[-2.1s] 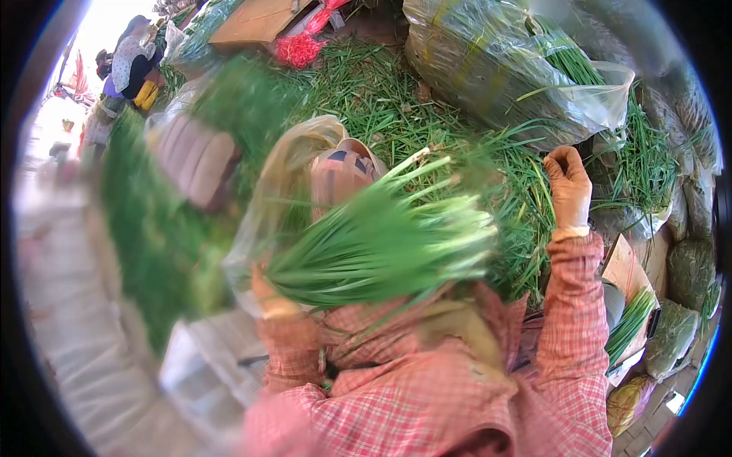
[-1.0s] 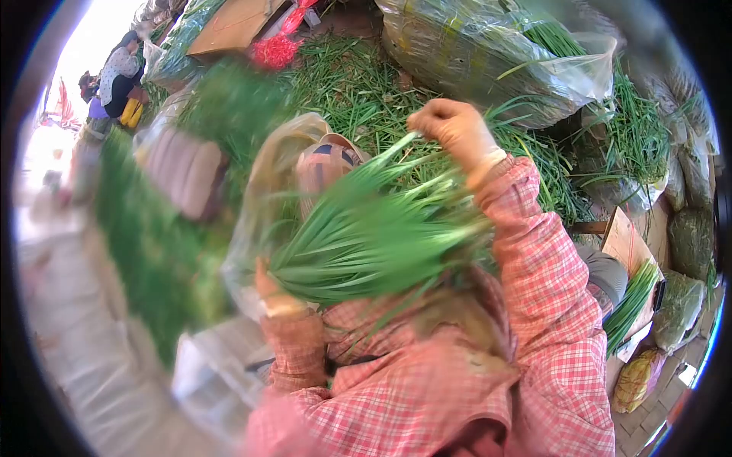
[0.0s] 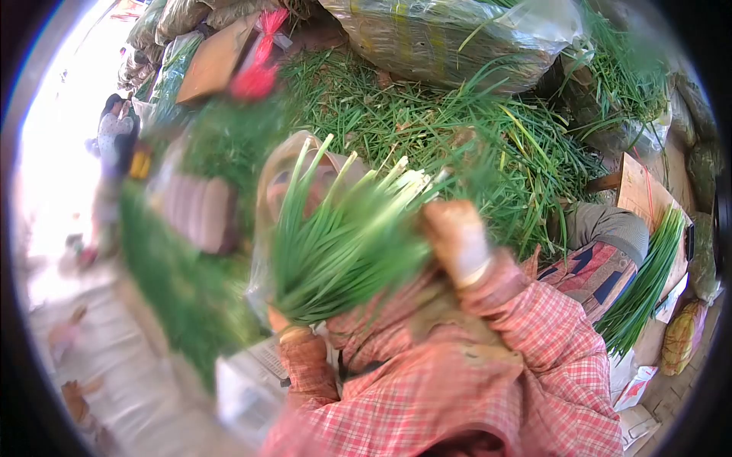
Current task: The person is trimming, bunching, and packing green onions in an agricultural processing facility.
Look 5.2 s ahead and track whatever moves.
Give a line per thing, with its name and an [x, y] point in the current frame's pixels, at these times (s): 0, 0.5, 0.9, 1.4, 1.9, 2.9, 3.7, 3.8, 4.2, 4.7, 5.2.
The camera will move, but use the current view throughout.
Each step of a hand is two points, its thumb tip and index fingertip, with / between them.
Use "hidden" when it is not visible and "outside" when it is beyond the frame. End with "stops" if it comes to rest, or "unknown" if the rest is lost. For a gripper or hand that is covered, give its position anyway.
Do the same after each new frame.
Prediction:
bunch of trimmed green onions: [343, 240] [343, 244] [342, 244] [335, 244] [337, 238] [333, 243] [346, 252] [345, 254] [345, 254] [357, 262] [368, 282]
left hand: [265, 282]/[280, 268] [273, 276]/[288, 263] [279, 274]/[294, 262] [278, 278]/[292, 267] [276, 271]/[290, 260] [274, 279]/[285, 269] [279, 273]/[291, 264] [278, 274]/[290, 265] [277, 269]/[287, 261] [269, 264]/[279, 256] [262, 256]/[271, 249]
right hand: [424, 225]/[426, 218] [438, 203]/[430, 165] [539, 156]/[544, 128] [549, 158]/[545, 160] [391, 283]/[382, 262] [402, 257]/[417, 245] [427, 226]/[425, 208] [413, 235]/[410, 219] [415, 234]/[405, 225] [531, 158]/[537, 140] [485, 198]/[482, 193]

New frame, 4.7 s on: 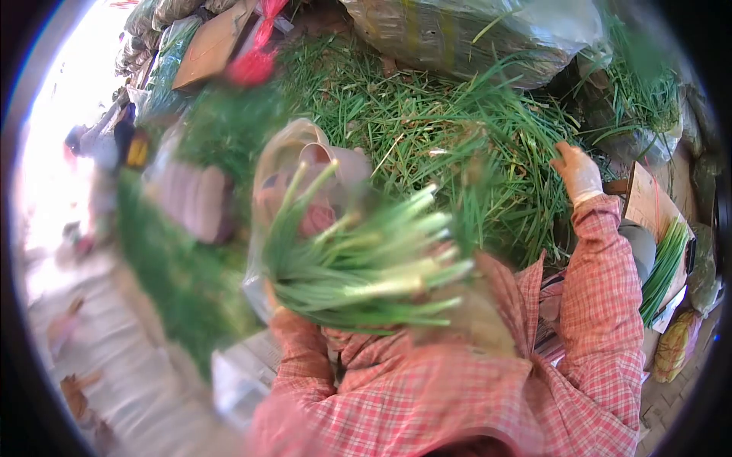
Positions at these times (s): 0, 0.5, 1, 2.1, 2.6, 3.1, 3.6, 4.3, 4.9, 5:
bunch of trimmed green onions: [357, 260] [368, 281] [367, 284] [125, 288] [286, 25] [322, 257] [330, 246] [321, 252] [331, 247] [325, 251]
left hand: [265, 262]/[275, 254] [258, 254]/[268, 246] [256, 248]/[264, 241] [70, 222]/[85, 207] unknown
right hand: [544, 161]/[551, 143] [497, 204]/[494, 198] [438, 264]/[431, 257] [515, 171]/outside unknown

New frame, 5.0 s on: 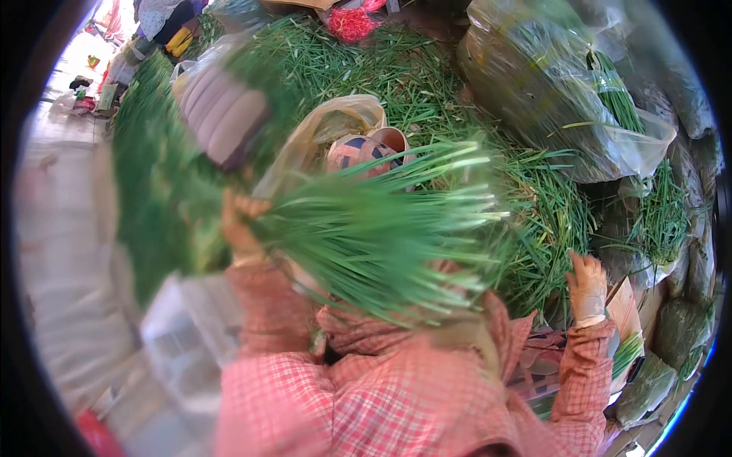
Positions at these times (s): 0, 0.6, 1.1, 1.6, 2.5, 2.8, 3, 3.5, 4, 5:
bunch of trimmed green onions: [372, 233] [371, 232] [374, 228] [380, 230] [378, 228] [380, 235] [381, 235] [383, 218] [384, 235] [366, 230]
left hand: [225, 190]/[236, 212] [230, 186]/[239, 211] [217, 182]/[225, 209] [223, 182]/[230, 208] [220, 189]/[225, 216] [226, 190]/[231, 217] [223, 187]/[232, 218] [224, 187]/[231, 218] [243, 204]/[249, 223] [233, 212]/[242, 231]
right hand: [566, 281]/[570, 263] [594, 423]/[589, 421] [552, 183]/[553, 159] [459, 150]/[463, 155] [436, 253]/[432, 245] [535, 252]/[534, 247] [506, 178]/[517, 173] [435, 289]/[428, 287] [511, 274]/[507, 264] [509, 239]/[521, 226]

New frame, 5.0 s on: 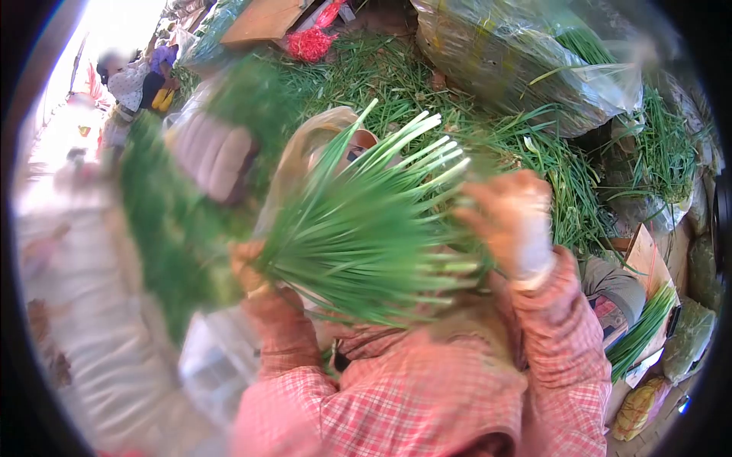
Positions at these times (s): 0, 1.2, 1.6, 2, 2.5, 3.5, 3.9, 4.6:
bunch of trimmed green onions: [357, 234] [136, 223] [622, 248] [665, 283] [529, 244] [543, 274] [535, 292] [525, 292]
right hand: [476, 211]/[485, 195] [459, 311]/[355, 330] [655, 250]/[598, 204] [636, 350]/[624, 303] [495, 314]/[562, 256] [507, 194]/[484, 160] [578, 245]/[573, 229] [597, 280]/[596, 280]

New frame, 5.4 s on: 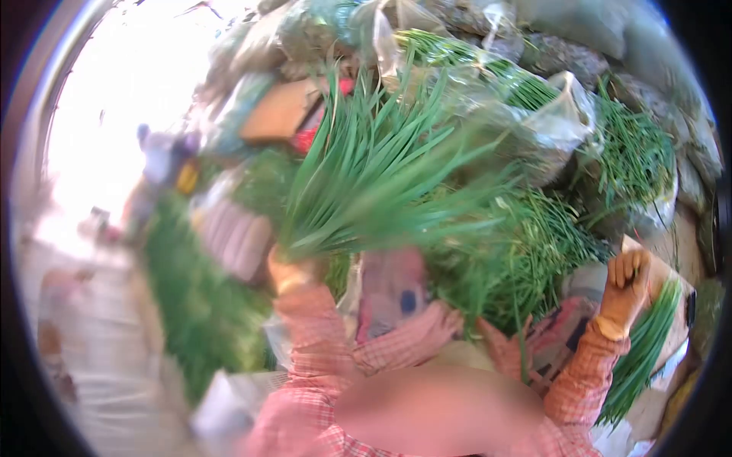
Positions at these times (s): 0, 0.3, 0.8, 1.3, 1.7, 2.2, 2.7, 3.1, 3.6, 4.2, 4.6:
bunch of trimmed green onions: [377, 189] [380, 232] [378, 314] [374, 315] [372, 306] [386, 311] [381, 277] [377, 269] [371, 275] [371, 274] [377, 280]
left hand: [289, 240]/[293, 233] [261, 265]/[265, 262] [245, 280]/[249, 284] [245, 283]/[247, 285] [245, 282]/[246, 280] [315, 281]/[317, 270] [244, 279]/[242, 273] [259, 302]/[262, 294] [266, 293]/[271, 287] stops
right hand: [646, 257]/[635, 269] [599, 266]/[599, 253] [552, 302]/[550, 300] [456, 328]/[457, 332] [505, 262]/[503, 263] [380, 169]/[370, 171] [673, 144]/[667, 147] [547, 257]/[552, 254] [430, 271]/[428, 265] [426, 269]/[428, 257] [418, 288]/[418, 287]

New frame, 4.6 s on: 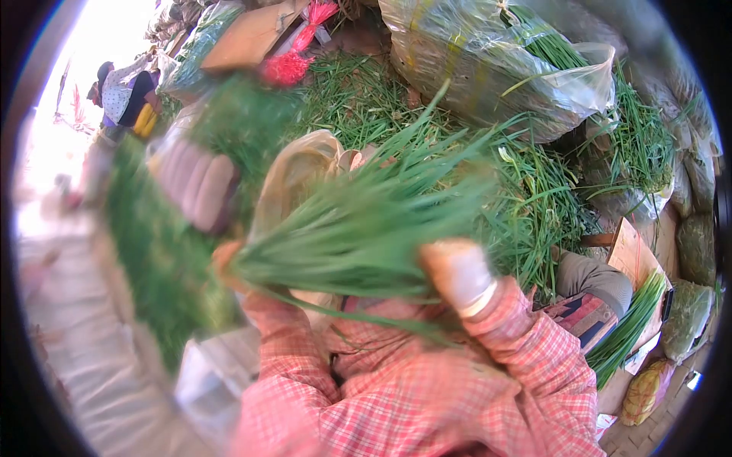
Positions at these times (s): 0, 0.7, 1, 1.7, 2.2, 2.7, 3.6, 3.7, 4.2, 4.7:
bunch of trimmed green onions: [360, 231] [405, 131] hidden [650, 311] [648, 306] hidden hidden hidden hidden hidden
bunch of untrimmed green onions: hidden hidden hidden hidden hidden [307, 209] [319, 200] [323, 197] [320, 196] [282, 210]
left hand: [229, 254]/[235, 245] [297, 109]/[294, 99] unknown

